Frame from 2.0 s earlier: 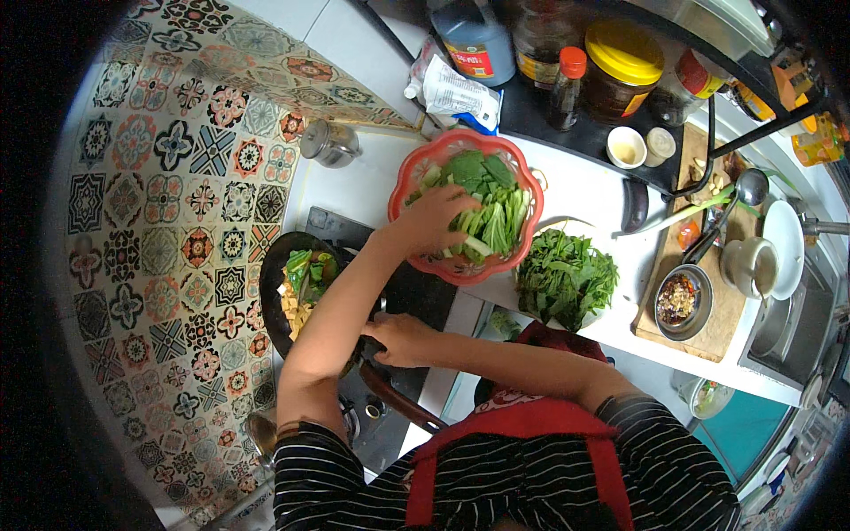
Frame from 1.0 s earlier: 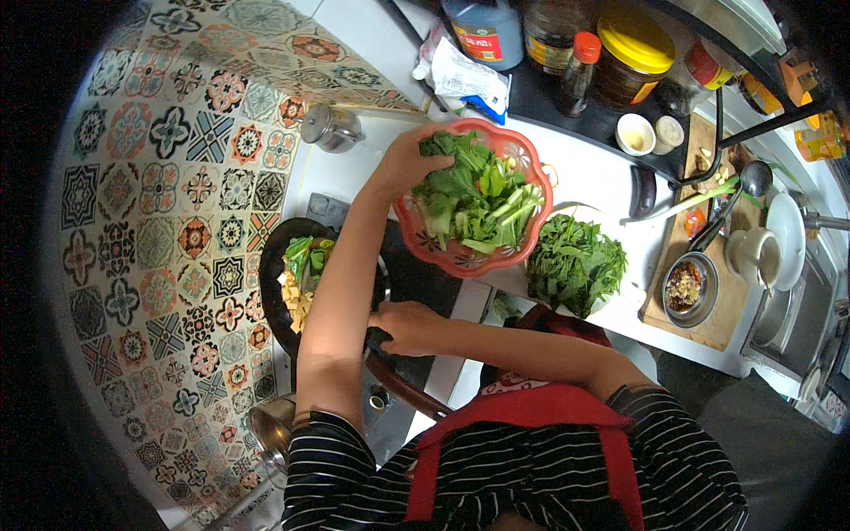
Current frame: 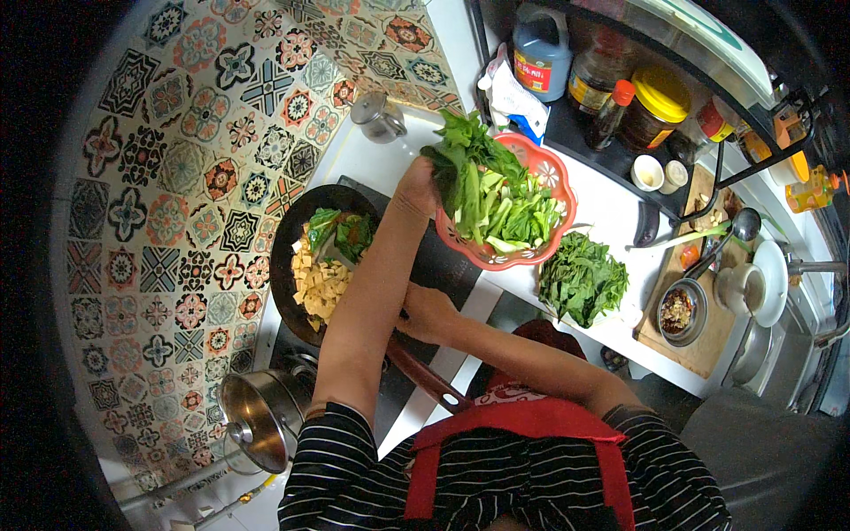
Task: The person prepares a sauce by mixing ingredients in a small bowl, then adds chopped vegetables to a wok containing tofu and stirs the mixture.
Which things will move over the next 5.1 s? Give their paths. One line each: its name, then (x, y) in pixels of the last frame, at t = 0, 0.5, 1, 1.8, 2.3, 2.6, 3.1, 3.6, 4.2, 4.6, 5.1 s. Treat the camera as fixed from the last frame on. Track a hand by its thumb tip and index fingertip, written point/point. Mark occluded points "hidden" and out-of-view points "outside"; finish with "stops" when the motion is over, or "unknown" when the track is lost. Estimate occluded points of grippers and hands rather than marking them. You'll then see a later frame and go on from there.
metal spatula with black handle: (340, 256) (340, 256) (363, 258) (385, 250) (375, 252) (389, 236) (355, 260) (364, 242) (367, 249) (364, 268) (375, 260)
large handful of broad green leaves: (467, 157) (492, 162) (268, 176) (335, 234) (333, 241) stops
left hand: (447, 143)/(469, 141) (468, 147)/(488, 146) (246, 192)/(268, 170) (284, 229)/(277, 216) (307, 378)/(304, 370) (330, 387)/(330, 380) (356, 390)/(356, 384) (361, 388)/(362, 383) (369, 395)/(370, 389) (372, 386)/(374, 381) (366, 389)/(365, 384)
right hand: (397, 318)/(395, 293) (391, 318)/(391, 293) (412, 298)/(396, 266) (465, 292)/(435, 254) (426, 269)/(420, 251) (459, 244)/(454, 237) (418, 292)/(406, 267) (418, 261)/(414, 243) (420, 268)/(397, 248) (416, 295)/(404, 271) (423, 275)/(419, 259)

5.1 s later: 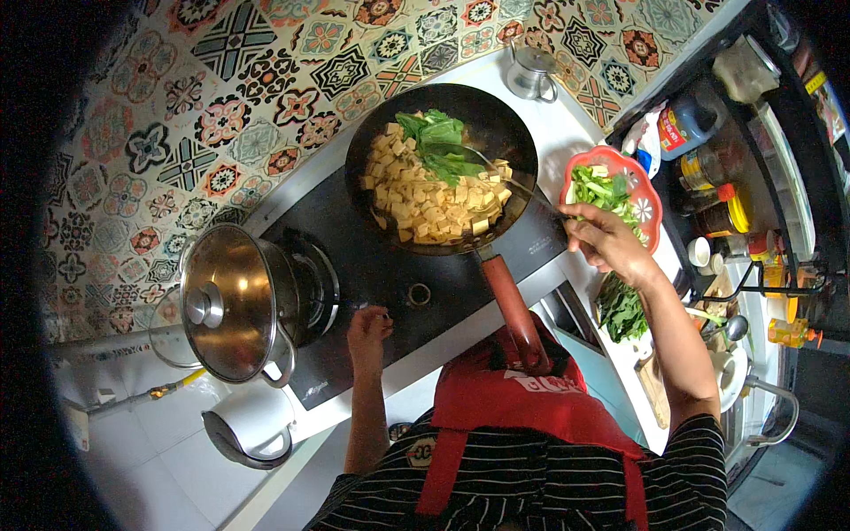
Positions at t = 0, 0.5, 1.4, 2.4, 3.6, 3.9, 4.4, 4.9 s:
metal spatula with black handle: (522, 189) (519, 197) (539, 176) (516, 187) (517, 186) (524, 178) (552, 167) (534, 186)
small bunch of green leaves: hidden hidden hidden hidden hidden (607, 185) (540, 69) (462, 126)
left hand: (378, 315)/(379, 310) (377, 314)/(378, 309) (392, 308)/(396, 302) (392, 307)/(393, 302) (606, 204)/(607, 184) (607, 190)/(604, 176) (528, 77)/(522, 56) (409, 92)/(407, 83)
right hand: (574, 227)/(562, 212) (577, 248)/(565, 230) (576, 233)/(570, 205) (551, 235)/(546, 210) (537, 271)/(528, 248) (546, 268)/(537, 244) (573, 240)/(564, 217) (556, 239)/(545, 218)

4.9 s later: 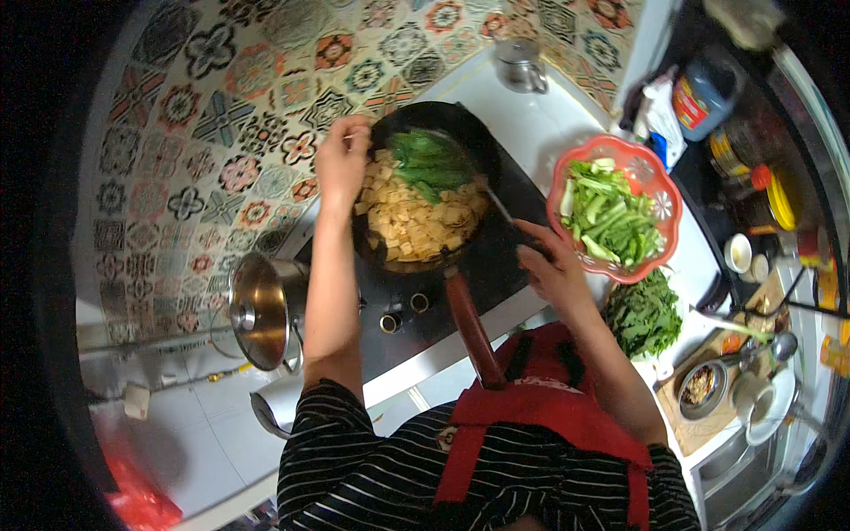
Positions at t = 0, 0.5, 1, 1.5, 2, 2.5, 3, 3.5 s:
metal spatula with black handle: (495, 200) hidden hidden hidden hidden hidden (481, 214) (513, 184)
handful of chopped greens with stalks: hidden hidden (596, 185) (613, 174) (617, 187) (638, 180) (509, 117) (413, 151)
left hand: (361, 133)/(360, 125) (614, 211)/(627, 194) (594, 181)/(607, 170) (607, 164)/(610, 159) (603, 183)/(611, 178) (624, 178)/(635, 166) (473, 80)/(515, 92) (407, 134)/(403, 131)
right hand: (520, 256)/(515, 232) (471, 270)/(475, 241) (474, 275)/(474, 239) (476, 277)/(476, 240) (476, 275)/(475, 238) (470, 275)/(474, 239) (501, 255)/(495, 227) (563, 269)/(556, 229)

